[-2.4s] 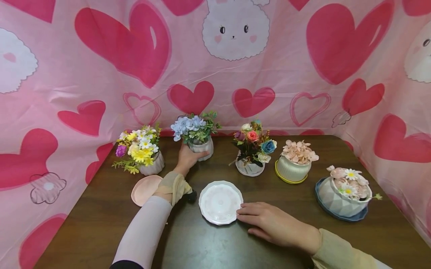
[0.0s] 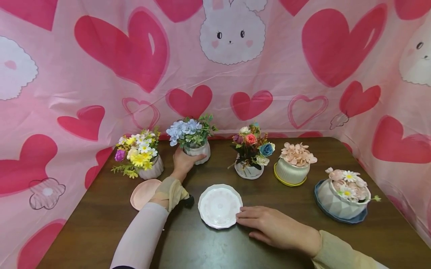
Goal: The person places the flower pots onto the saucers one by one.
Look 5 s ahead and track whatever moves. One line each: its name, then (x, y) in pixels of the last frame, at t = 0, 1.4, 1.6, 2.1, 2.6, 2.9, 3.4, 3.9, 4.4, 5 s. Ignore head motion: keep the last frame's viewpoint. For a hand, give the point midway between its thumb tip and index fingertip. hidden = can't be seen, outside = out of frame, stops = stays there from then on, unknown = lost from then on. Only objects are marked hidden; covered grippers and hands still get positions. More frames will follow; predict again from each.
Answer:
white pot with blue hydrangeas: (195, 146) (194, 147) (194, 147) (194, 149) (194, 150) (194, 152) (194, 154) (195, 155) stops
left hand: (196, 148) (195, 149) (194, 149) (194, 150) (194, 152) (194, 153) (192, 156) (193, 156) stops

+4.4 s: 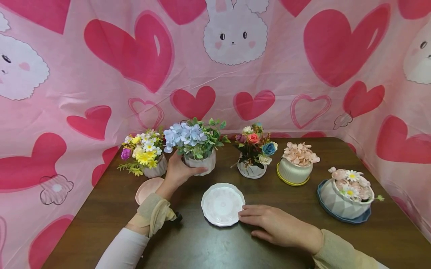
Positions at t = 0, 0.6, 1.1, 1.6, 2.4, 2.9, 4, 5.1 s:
white pot with blue hydrangeas: (199, 155) (200, 156) (200, 158) (201, 160) (203, 162) (204, 163) (207, 166) (211, 169)
left hand: (198, 156) (198, 157) (198, 159) (200, 160) (201, 164) (203, 165) (206, 168) (209, 172)

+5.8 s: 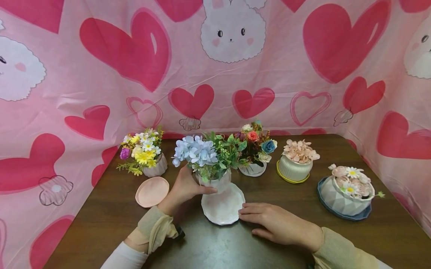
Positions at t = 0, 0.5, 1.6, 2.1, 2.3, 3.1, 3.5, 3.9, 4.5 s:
white pot with blue hydrangeas: (212, 171) (212, 174) (215, 180) (216, 182) (217, 184) (219, 188) (219, 189) stops
left hand: (211, 175) (211, 179) (213, 184) (215, 186) (215, 187) (217, 191) (218, 192) (219, 194) (219, 196)

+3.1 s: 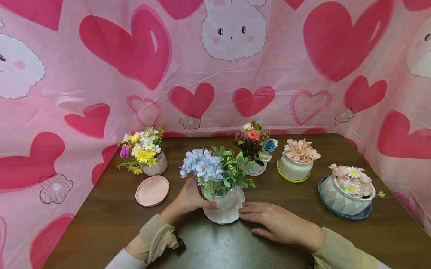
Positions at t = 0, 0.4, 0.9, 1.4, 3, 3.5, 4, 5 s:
white pot with blue hydrangeas: (219, 187) (219, 188) (221, 190) (221, 191) (222, 194) stops
left hand: (217, 190) (218, 191) (219, 193) (219, 195) (219, 197) stops

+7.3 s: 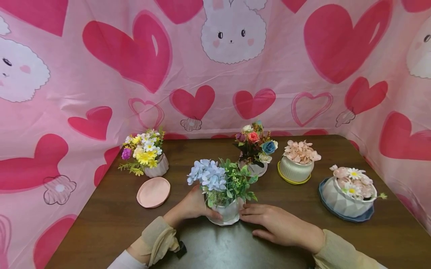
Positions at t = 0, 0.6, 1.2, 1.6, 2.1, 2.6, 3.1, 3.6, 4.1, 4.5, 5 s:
white pot with blue hydrangeas: (223, 198) (223, 198) (223, 198) (223, 198) (223, 198) (223, 198) (222, 198) (219, 194) (216, 185) (213, 177) (212, 169)
white scalloped saucer: (224, 217) (224, 217) (224, 217) (224, 217) (224, 217) (224, 217) (223, 216) (220, 212) (217, 203) (214, 194) (213, 187)
left hand: (221, 201) (221, 201) (220, 201) (212, 199) (203, 199) (202, 206) (203, 212) (201, 207) (197, 197) (196, 189) (195, 181)
right hand: (246, 229) (246, 229) (245, 228) (245, 227) (249, 225) (249, 224) (247, 225) (243, 220) (238, 210) (233, 200) (231, 191)

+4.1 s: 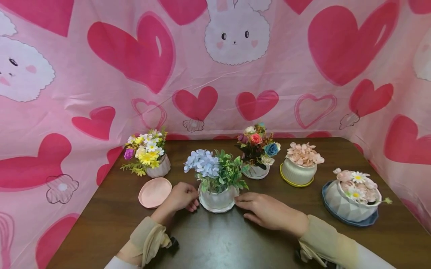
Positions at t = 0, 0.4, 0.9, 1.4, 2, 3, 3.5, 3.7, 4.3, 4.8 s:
white pot with blue hydrangeas: (218, 186) (214, 178) (213, 170) stops
white scalloped saucer: (218, 205) (215, 196) (214, 188) stops
left hand: (199, 199) (197, 190) (197, 182) (197, 180) (194, 180) (149, 186) (131, 176) (134, 172) (147, 168) (149, 163)
right hand: (239, 212) (235, 202) (233, 193) (233, 190) (233, 192) (205, 215) (180, 225) (172, 224) (162, 223) (159, 222)

